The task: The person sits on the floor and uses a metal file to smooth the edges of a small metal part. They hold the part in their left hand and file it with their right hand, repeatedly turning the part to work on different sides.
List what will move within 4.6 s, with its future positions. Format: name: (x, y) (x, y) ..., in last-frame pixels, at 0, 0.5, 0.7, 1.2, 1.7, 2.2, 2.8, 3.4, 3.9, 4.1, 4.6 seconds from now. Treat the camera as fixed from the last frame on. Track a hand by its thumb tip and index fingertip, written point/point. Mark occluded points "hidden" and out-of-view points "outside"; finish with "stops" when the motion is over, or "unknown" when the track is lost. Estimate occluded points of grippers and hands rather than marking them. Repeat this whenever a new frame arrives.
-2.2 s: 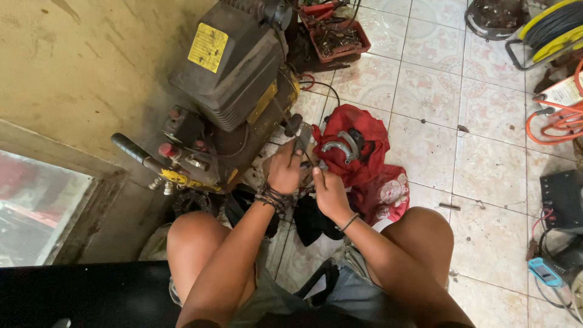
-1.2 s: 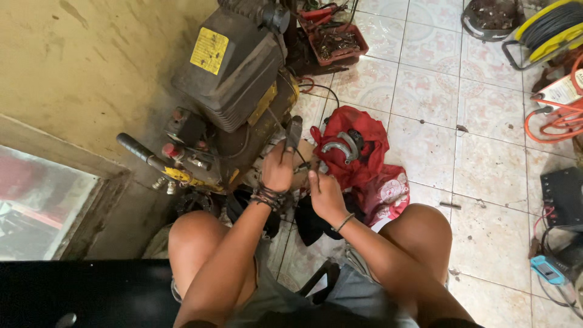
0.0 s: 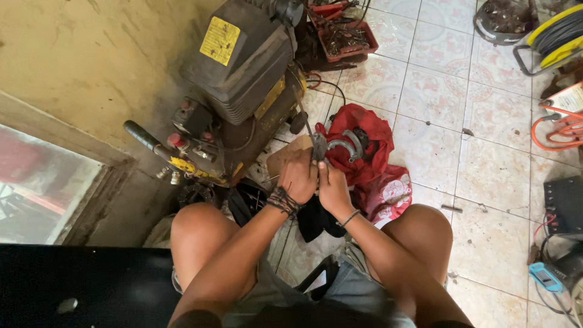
curved gray metal brake shoe: (318, 148) (275, 123) (287, 127) (307, 136) (309, 139) (309, 136) (315, 143) (312, 142) (299, 133) stops
long thin metal file blade: (309, 132) (297, 143) (326, 121) (343, 119) (313, 120) (305, 132) (307, 133) (305, 134) (298, 135) stops
left hand: (317, 159)/(315, 156) (274, 138)/(275, 137) (287, 141)/(288, 144) (308, 151)/(299, 137) (300, 151)/(302, 146) (303, 149)/(300, 140) (311, 152)/(310, 151) (306, 151)/(307, 150) (295, 145)/(298, 144) (292, 144)/(293, 144) (291, 145)/(294, 150)
right hand: (324, 161)/(319, 181) (320, 170)/(321, 190) (341, 161)/(336, 179) (345, 163)/(328, 164) (330, 161)/(329, 175) (324, 167)/(322, 186) (322, 164)/(321, 183) (321, 166)/(321, 188) (319, 170)/(318, 190) stops

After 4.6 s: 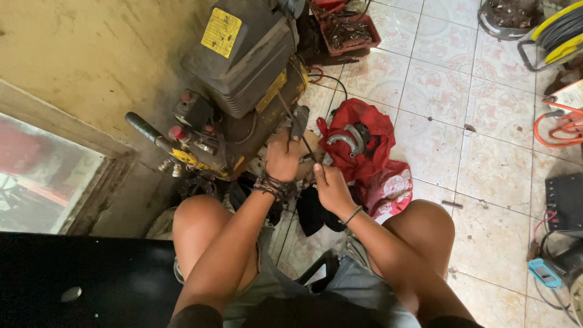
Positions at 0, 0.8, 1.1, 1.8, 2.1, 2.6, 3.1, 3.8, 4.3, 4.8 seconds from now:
curved gray metal brake shoe: (298, 124) (313, 137) (278, 119) (300, 125) (306, 126) (312, 130) (310, 135) (302, 129) stops
long thin metal file blade: (298, 128) (304, 124) (293, 138) (326, 117) (316, 114) (326, 116) (311, 129) (300, 130) (299, 134) (333, 103)
left hand: (292, 138)/(295, 143) (307, 147)/(308, 144) (278, 130)/(280, 131) (296, 145)/(298, 145) (305, 138)/(300, 128) (309, 144)/(310, 142) (303, 142)/(304, 142) (299, 139)/(300, 135) (292, 136)/(291, 132) (291, 139)/(291, 142)
right hand: (319, 162)/(318, 184) (321, 156)/(321, 178) (316, 171)/(319, 191) (339, 158)/(330, 175) (333, 158)/(329, 177) (337, 157)/(335, 176) (327, 157)/(323, 171) (319, 169)/(320, 171) (318, 170)/(318, 175) (335, 158)/(327, 159)

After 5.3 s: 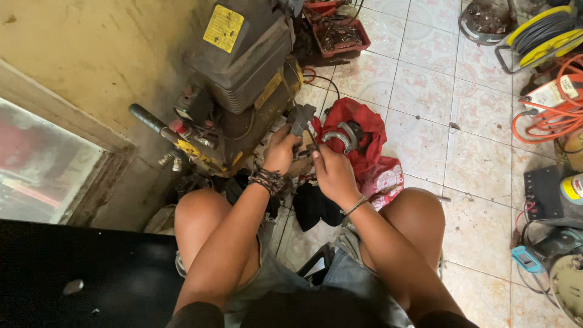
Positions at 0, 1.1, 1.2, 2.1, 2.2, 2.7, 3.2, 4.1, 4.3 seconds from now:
curved gray metal brake shoe: (300, 121) (312, 126) (315, 127) (294, 116) (295, 115) (305, 120) (299, 116) (296, 115) (310, 125)
left hand: (301, 137)/(302, 133) (309, 136)/(308, 127) (310, 138)/(309, 129) (288, 126)/(284, 122) (290, 126)/(285, 121) (300, 133)/(300, 126) (296, 131)/(295, 130) (294, 127)/(293, 121) (306, 136)/(308, 134)

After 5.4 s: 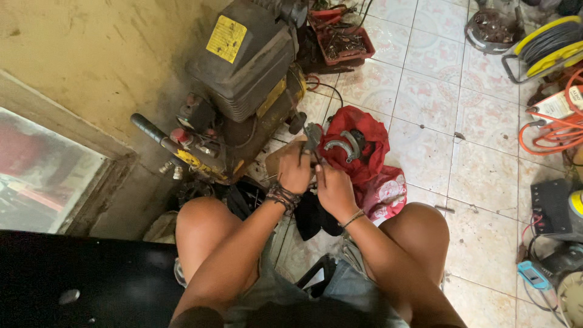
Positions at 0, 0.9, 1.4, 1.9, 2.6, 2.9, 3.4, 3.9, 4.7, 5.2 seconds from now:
curved gray metal brake shoe: (312, 139) (303, 133) (308, 133) (263, 122) (309, 128) (308, 131) (310, 122) (306, 125) (311, 125) (301, 123)
long thin metal file blade: (305, 132) (298, 127) (301, 127) (322, 145) (324, 114) (314, 119) (309, 123) (302, 127) (303, 124) (300, 129)
left hand: (305, 148)/(307, 149) (300, 144)/(300, 142) (302, 142)/(303, 138) (257, 121)/(258, 113) (306, 144)/(308, 129) (303, 144)/(300, 135) (307, 133)/(302, 127) (300, 136)/(302, 131) (306, 139)/(306, 130) (297, 134)/(296, 126)
right hand: (318, 164)/(321, 178) (314, 166)/(318, 178) (318, 165)/(320, 177) (340, 168)/(343, 182) (339, 159)/(341, 167) (327, 159)/(328, 168) (321, 157)/(319, 159) (318, 162)/(318, 160) (321, 160)/(321, 167) (318, 166)/(319, 174)

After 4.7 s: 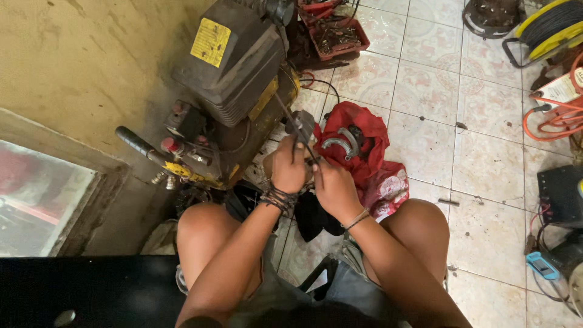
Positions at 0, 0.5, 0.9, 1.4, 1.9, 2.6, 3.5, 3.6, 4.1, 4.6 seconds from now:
curved gray metal brake shoe: (303, 128) (293, 127) (276, 128) (298, 123) (312, 124) (297, 122) (300, 126) (314, 134) (301, 130) (306, 133)
long thin metal file blade: (295, 128) (292, 133) (296, 133) (324, 109) (316, 114) (299, 130) (303, 134) (306, 126) (295, 120) (299, 125)
left hand: (299, 143)/(299, 134) (289, 139)/(288, 130) (273, 133)/(281, 130) (295, 145)/(288, 133) (306, 151)/(297, 133) (291, 141)/(289, 135) (298, 142)/(292, 131) (311, 148)/(305, 138) (299, 145)/(291, 134) (303, 146)/(299, 136)
right hand: (315, 165)/(317, 171) (313, 170)/(315, 179) (320, 172)/(323, 182) (336, 159)/(337, 175) (332, 159)/(332, 169) (319, 167)/(323, 179) (318, 165)/(322, 176) (319, 160)/(321, 169) (313, 158)/(315, 170) (313, 159)/(314, 166)

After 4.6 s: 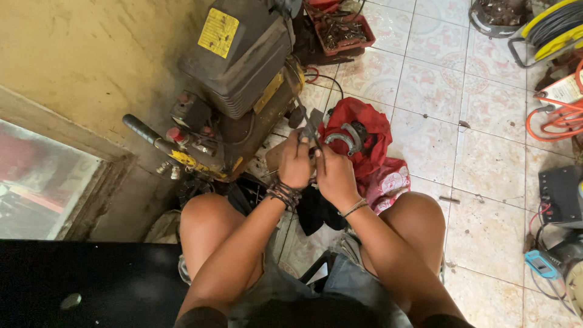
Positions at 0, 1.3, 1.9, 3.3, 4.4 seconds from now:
curved gray metal brake shoe: (312, 126) (311, 126) (299, 120) (294, 117) (271, 117)
long thin metal file blade: (305, 117) (306, 119) (301, 125) (300, 129) (296, 137)
left hand: (308, 138)/(305, 128) (304, 136)/(298, 129) (294, 135)/(292, 130) (289, 127)/(287, 124) (275, 126)/(275, 126)
right hand: (318, 151)/(319, 158) (320, 152)/(321, 163) (314, 155)/(315, 161) (318, 164)/(321, 172) (321, 175)/(326, 184)

